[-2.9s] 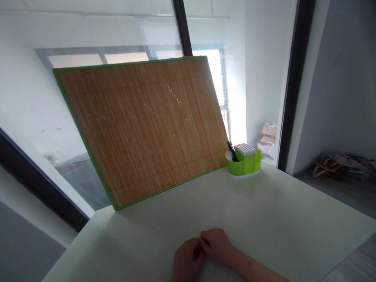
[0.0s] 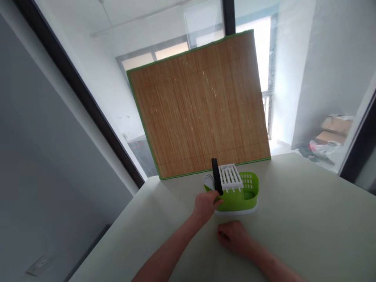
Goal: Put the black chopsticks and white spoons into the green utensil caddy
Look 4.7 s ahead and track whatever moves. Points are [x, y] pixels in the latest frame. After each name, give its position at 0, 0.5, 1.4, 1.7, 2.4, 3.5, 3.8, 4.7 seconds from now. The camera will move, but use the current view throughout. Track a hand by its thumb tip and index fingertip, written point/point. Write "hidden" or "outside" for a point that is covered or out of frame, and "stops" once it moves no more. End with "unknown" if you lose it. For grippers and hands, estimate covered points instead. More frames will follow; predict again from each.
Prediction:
bunch of white spoons: [209, 182] [210, 183] [207, 181] [175, 182] [149, 219] [144, 239] stops
pair of black chopsticks: [217, 176] [217, 177] [217, 177] [217, 177] [217, 177] [217, 177] [216, 177] [133, 205]
left hand: [221, 201]/[219, 200] [210, 181]/[200, 170] [204, 167]/[204, 169] [178, 160]/[178, 163] [155, 217]/[146, 214] [221, 163]/[221, 168] [218, 159]/[220, 167] [139, 201]/[140, 210]

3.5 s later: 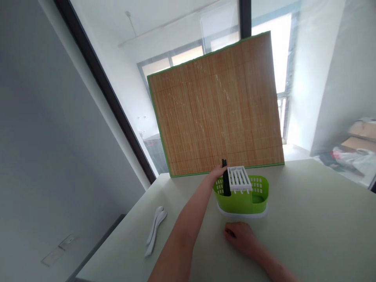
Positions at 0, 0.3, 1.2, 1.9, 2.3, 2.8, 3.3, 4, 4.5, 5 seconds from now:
green utensil caddy: [241, 197] [241, 197] [241, 197] [241, 197] [241, 197] [237, 195] [171, 178] [157, 183] [154, 184] [154, 184]
pair of black chopsticks: [226, 179] [225, 177] [147, 196] [151, 221] [144, 234] stops
pair of black chopsticks: [226, 179] [225, 177] hidden hidden [139, 237] stops
pair of black chopsticks: [226, 179] [225, 177] hidden hidden [135, 236] stops
left hand: [230, 164]/[230, 169] [227, 160]/[229, 168] [152, 194]/[152, 202] [152, 206]/[149, 205] [213, 195]/[212, 187] [227, 197]/[220, 195] [163, 182]/[159, 183] [143, 189]/[143, 185] [191, 234]/[194, 226] [226, 257]/[226, 245]
right hand: [228, 232]/[228, 236] [227, 232]/[228, 236] [227, 232]/[230, 238] [226, 232]/[230, 238] [227, 232]/[230, 239] [228, 238]/[230, 244] [227, 243]/[231, 249] stops

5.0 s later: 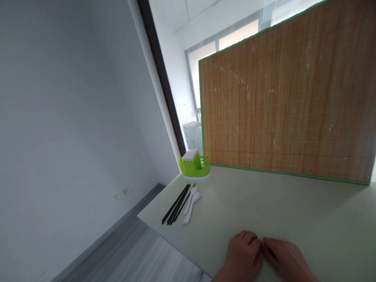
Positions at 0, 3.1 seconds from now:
left hand: [262, 257]/[264, 246] [185, 207]/[179, 200]
right hand: [264, 244]/[267, 252] [273, 238]/[276, 239]

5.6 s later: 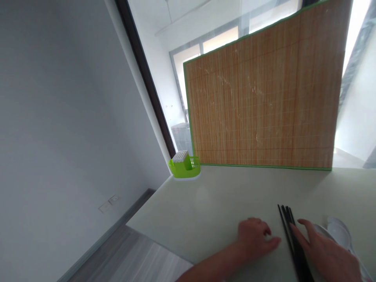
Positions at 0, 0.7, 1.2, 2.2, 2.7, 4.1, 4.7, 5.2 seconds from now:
green utensil caddy: [184, 167] [186, 167] [215, 167] [260, 177] stops
pair of black chopsticks: [289, 238] [289, 238] [289, 238] [289, 238] [289, 238] [301, 236] [263, 210] [266, 210]
left hand: [279, 243]/[269, 235] [185, 159]/[178, 153] [215, 157]/[209, 147] [277, 190]/[271, 174] [274, 240]/[279, 234] [279, 239]/[282, 230] [262, 209]/[264, 208] [266, 210]/[269, 207]
right hand: [299, 230]/[297, 222] [302, 234]/[301, 235] [290, 233]/[293, 240] [294, 232]/[295, 238] [295, 242]/[301, 244] [296, 236]/[303, 245] [263, 218]/[263, 222] [264, 221]/[260, 221]

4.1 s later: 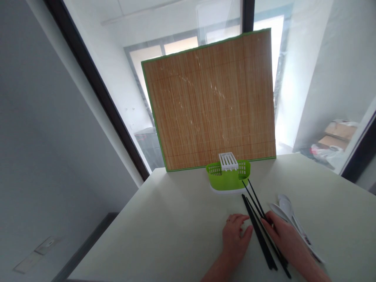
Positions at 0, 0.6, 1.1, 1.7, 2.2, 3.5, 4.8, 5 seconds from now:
pair of black chopsticks: [264, 219] [236, 206] [239, 204] [208, 147] [218, 162] stops
pair of black chopsticks: [260, 233] [260, 233] [260, 233] [260, 233] [260, 233] [260, 233] [262, 230] [268, 227]
left hand: [250, 228]/[251, 219] [234, 205]/[235, 203] [237, 205]/[239, 202] [207, 147]/[205, 146] [219, 161]/[215, 162] [214, 200]/[216, 195] [222, 205]/[226, 203] [222, 203]/[225, 202]
right hand: [262, 221]/[267, 227] [235, 214]/[236, 217] [237, 216]/[234, 217] [241, 212]/[239, 213] [240, 211]/[238, 214] [253, 215]/[256, 215] [261, 217]/[259, 220] [263, 214]/[264, 218]

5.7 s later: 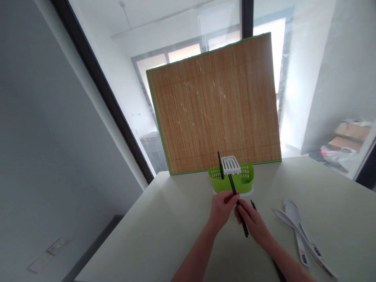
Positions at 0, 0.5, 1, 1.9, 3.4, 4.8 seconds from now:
pair of black chopsticks: [239, 205] [238, 205] [208, 146] [219, 165] stops
pair of black chopsticks: [270, 248] [270, 248] [270, 248] [270, 248] [263, 233] [228, 203]
left hand: [238, 196]/[239, 195] [235, 198]/[237, 197] [208, 143]/[207, 142] [220, 161]/[217, 162] [223, 207]/[226, 199] [229, 208]/[232, 206]
right hand: [240, 206]/[236, 211] [239, 213]/[233, 211] [241, 214]/[237, 209] [235, 220]/[231, 220] [268, 233]/[262, 226] [234, 215]/[231, 216]

